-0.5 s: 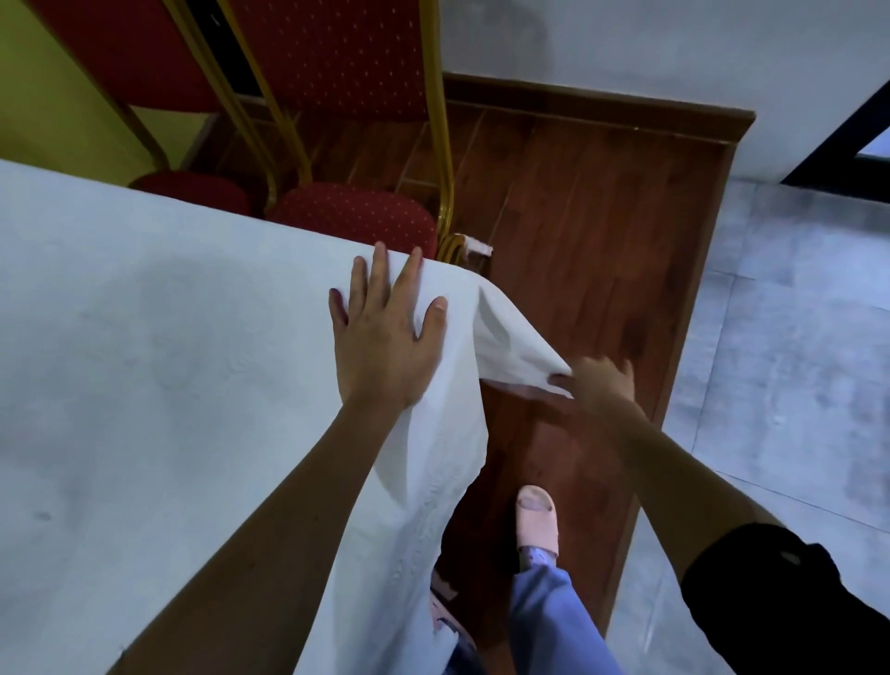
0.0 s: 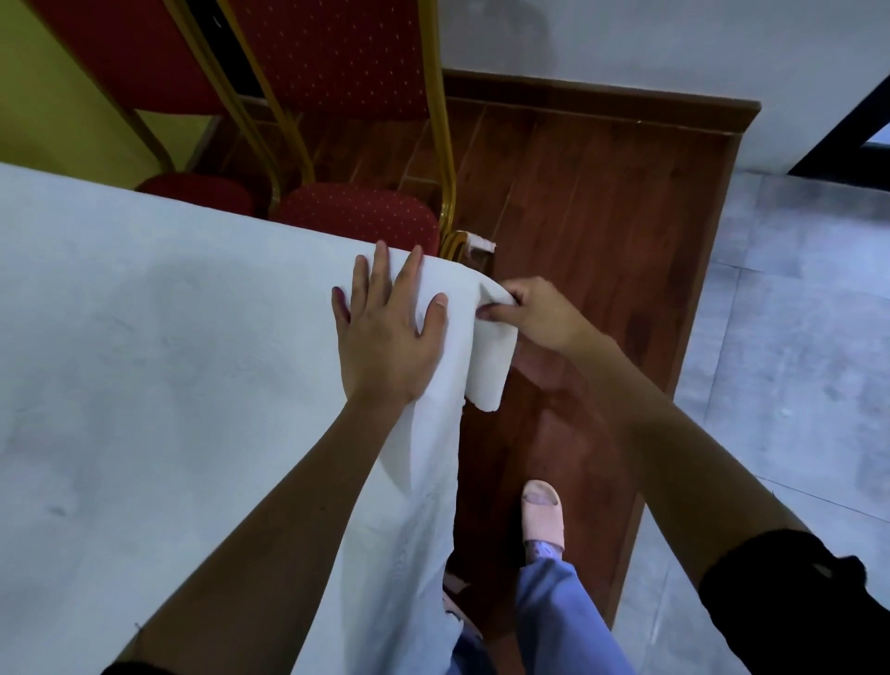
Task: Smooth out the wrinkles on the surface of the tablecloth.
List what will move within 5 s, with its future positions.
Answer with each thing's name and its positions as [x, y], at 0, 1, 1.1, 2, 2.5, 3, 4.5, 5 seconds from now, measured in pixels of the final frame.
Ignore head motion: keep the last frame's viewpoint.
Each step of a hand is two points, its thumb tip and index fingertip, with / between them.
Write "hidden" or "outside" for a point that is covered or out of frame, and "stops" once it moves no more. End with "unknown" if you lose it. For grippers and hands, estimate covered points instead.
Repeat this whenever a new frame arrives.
white tablecloth: [181, 418] [151, 383] stops
left hand: [441, 295]/[414, 247] [317, 528]/[303, 467] [284, 573]/[277, 502] outside outside outside outside outside
right hand: [479, 317]/[489, 322] [392, 455]/[426, 393] [355, 497]/[380, 429] outside outside outside outside/[4, 498] outside

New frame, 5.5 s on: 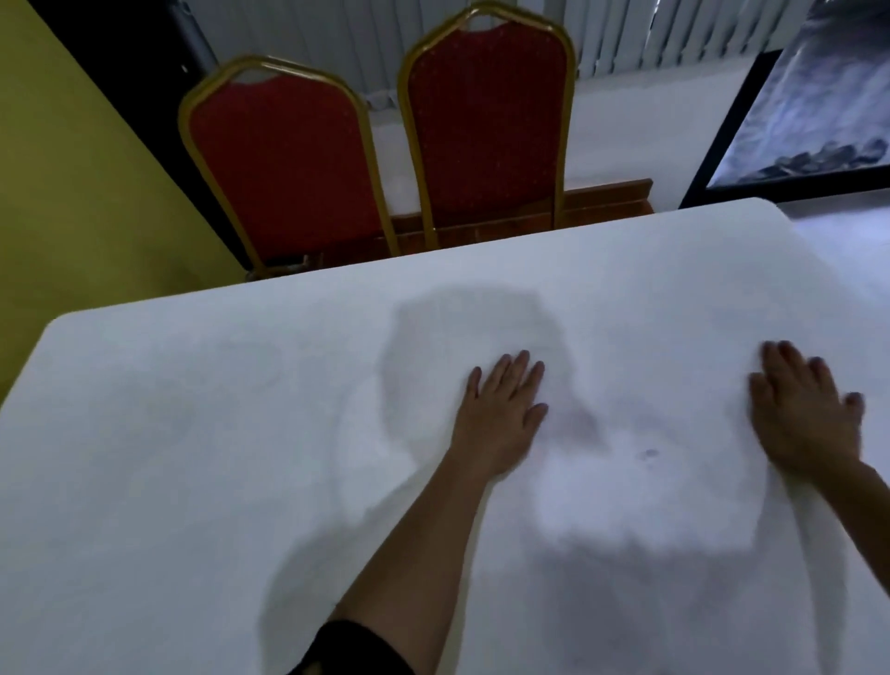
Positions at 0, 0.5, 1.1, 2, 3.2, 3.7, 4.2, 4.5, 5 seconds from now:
left hand: [541, 401]/[533, 361] [254, 379]/[235, 357] [254, 467]/[232, 444] [43, 516]/outside [635, 490]/[606, 457] [539, 347]/[525, 318] [641, 282]/[641, 255] [476, 287]/[461, 264] [419, 465]/[378, 439]
right hand: [757, 378]/[769, 352] [338, 393]/[319, 361] [484, 264]/[506, 247] [241, 302]/[250, 278] [844, 523]/[849, 468] [659, 471]/[636, 425] [807, 252]/[807, 228] [566, 275]/[555, 244] [761, 327]/[771, 304]

